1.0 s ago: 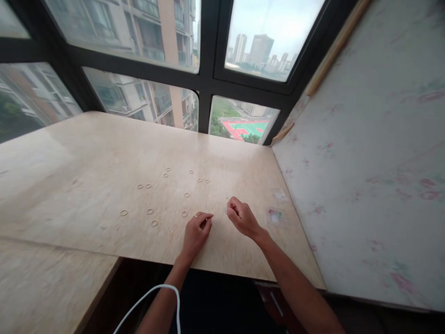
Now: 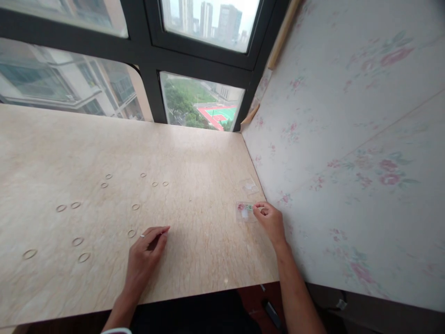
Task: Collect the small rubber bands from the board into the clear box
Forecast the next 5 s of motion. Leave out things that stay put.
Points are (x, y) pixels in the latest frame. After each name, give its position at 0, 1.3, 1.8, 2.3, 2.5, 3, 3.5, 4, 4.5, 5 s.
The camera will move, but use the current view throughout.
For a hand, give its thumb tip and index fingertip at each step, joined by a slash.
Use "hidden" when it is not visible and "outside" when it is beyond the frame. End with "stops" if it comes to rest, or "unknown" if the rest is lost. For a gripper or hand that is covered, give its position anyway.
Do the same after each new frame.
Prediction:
small tan rubber band: (108, 176) (108, 176) (108, 176) (108, 176) (108, 176) (107, 177) (137, 170) (235, 202) (251, 203) hidden
left hand: (167, 234)/(169, 230) (166, 235)/(170, 231) (166, 236)/(171, 232) (104, 189)/(109, 186) (100, 181)/(104, 181) (106, 179)/(107, 183) (133, 170)/(136, 173) (233, 202)/(233, 203) (249, 202)/(252, 205) (201, 218)/(206, 212)
right hand: (254, 207)/(254, 209) (254, 206)/(253, 207) (251, 207)/(250, 208) (217, 240)/(213, 236) (216, 239)/(214, 234) (214, 240)/(213, 234) (215, 238)/(212, 236) (216, 236)/(214, 238) (217, 235)/(217, 239) (217, 235)/(213, 236)

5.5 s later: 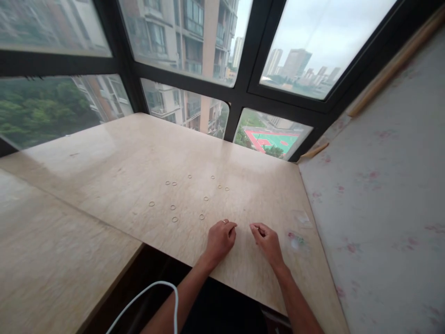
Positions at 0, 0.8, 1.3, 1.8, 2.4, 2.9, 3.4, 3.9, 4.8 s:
small tan rubber band: (206, 198) (205, 199) (207, 198) (236, 199) (298, 236) hidden hidden hidden hidden
left hand: (232, 229)/(237, 227) (231, 229)/(237, 225) (231, 229)/(236, 226) (231, 228)/(236, 225) (232, 224)/(235, 222) (233, 223)/(234, 222) (230, 197)/(232, 198) (228, 188)/(224, 191) (228, 189)/(225, 193)
right hand: (252, 226)/(249, 228) (205, 200)/(208, 202) (207, 200)/(207, 199) (235, 199)/(238, 201) (301, 237)/(301, 242) (308, 246)/(301, 244) (277, 266)/(270, 256) stops

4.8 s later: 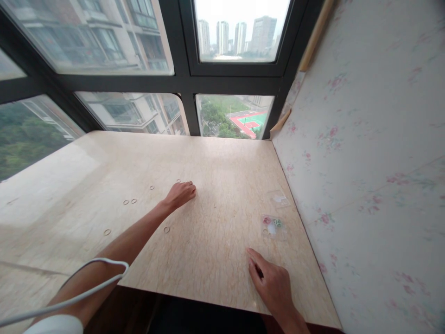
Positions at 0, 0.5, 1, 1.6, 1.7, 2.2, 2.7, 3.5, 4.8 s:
small tan rubber band: (195, 191) (215, 194) (261, 226) hidden hidden hidden hidden hidden hidden
small tan rubber band: (187, 189) (187, 189) (187, 189) (187, 189) (187, 189) (187, 189) (186, 190) (188, 209) (266, 237)
left hand: (194, 191)/(193, 195) (212, 196)/(212, 200) (256, 225)/(258, 226) (258, 225)/(261, 225) (246, 224)/(249, 225) (204, 225)/(208, 225) (203, 224)/(207, 224) (200, 221)/(204, 223) (200, 217)/(202, 217)
right hand: (253, 261)/(247, 250) (253, 261)/(247, 252) (253, 260)/(247, 253) (254, 260)/(247, 255) (255, 260)/(247, 254) (221, 227)/(219, 220) (186, 190)/(189, 193) (185, 207)/(188, 212) (267, 244)/(264, 239)

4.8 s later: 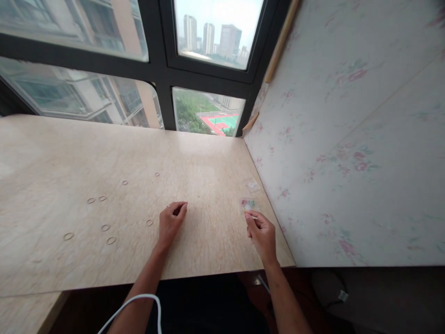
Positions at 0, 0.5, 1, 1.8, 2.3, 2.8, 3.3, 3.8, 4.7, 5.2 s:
small tan rubber band: (68, 237) (68, 237) (68, 237) (68, 237) (68, 241) (63, 242) (72, 231) (127, 217) (233, 204) (245, 206)
left hand: (186, 205)/(187, 206) (186, 205)/(187, 206) (188, 211)/(191, 211) (56, 244)/(61, 241) (64, 238)/(68, 243) (56, 243)/(57, 246) (67, 229)/(68, 233) (122, 219)/(122, 219) (233, 197)/(231, 204) (246, 205)/(242, 206)
right hand: (247, 215)/(244, 214) (258, 210)/(255, 208) (239, 228)/(235, 225) (237, 231)/(236, 227) (236, 231)/(237, 227) (236, 231)/(238, 226) (235, 230)/(237, 226) (235, 229)/(235, 226) (239, 228)/(233, 226) (240, 229)/(233, 226)

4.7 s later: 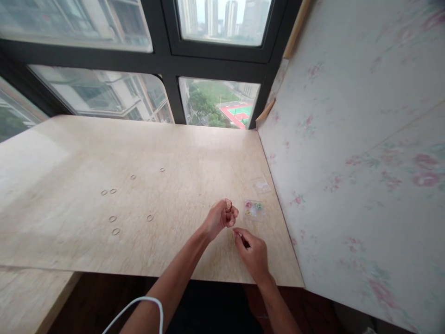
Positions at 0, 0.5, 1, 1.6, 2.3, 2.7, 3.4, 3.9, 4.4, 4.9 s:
small tan rubber band: (232, 208) (247, 211) (250, 206) hidden hidden hidden hidden hidden hidden hidden
small tan rubber band: (116, 231) (116, 231) (116, 231) (116, 231) (116, 231) (116, 231) (119, 235) (115, 224) (142, 225) (226, 217)
left hand: (231, 201)/(229, 207) (247, 210)/(242, 211) (249, 209)/(249, 211) (248, 210)/(249, 206) (173, 235)/(179, 230) (167, 246)/(175, 237) (168, 247)/(174, 239) (170, 247)/(175, 241) (168, 245)/(175, 243) (170, 241)/(175, 237)
right hand: (237, 235)/(232, 231) (239, 235)/(231, 231) (238, 236)/(232, 232) (238, 235)/(231, 232) (223, 230)/(221, 227) (141, 228)/(139, 220) (121, 233)/(128, 236) (108, 231)/(112, 231) (136, 229)/(142, 227) (226, 219)/(229, 218)

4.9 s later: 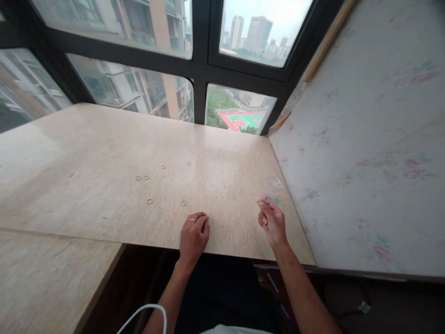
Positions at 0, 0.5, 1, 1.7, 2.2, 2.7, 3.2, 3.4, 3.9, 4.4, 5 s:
small tan rubber band: (258, 202) (276, 205) hidden hidden hidden hidden hidden hidden hidden hidden hidden
small tan rubber band: (184, 202) (184, 202) (184, 202) (184, 202) (184, 202) (182, 200) (191, 199) (205, 192) (253, 192) (278, 201) hidden
left hand: (206, 222)/(210, 219) (209, 220)/(210, 218) (208, 220)/(210, 218) (175, 203)/(179, 197) (178, 205)/(178, 206) (180, 203)/(180, 205) (192, 198)/(190, 200) (205, 191)/(201, 193) (256, 191)/(252, 191) (278, 203)/(280, 203) (229, 198)/(230, 199)
right hand: (260, 203)/(259, 204) (277, 204)/(274, 203) (268, 214)/(264, 210) (261, 218)/(259, 214) (261, 218)/(258, 214) (261, 218)/(258, 214) (261, 218)/(257, 214) (262, 217)/(257, 214) (262, 216)/(255, 213) (262, 218)/(257, 222) (263, 216)/(255, 214)

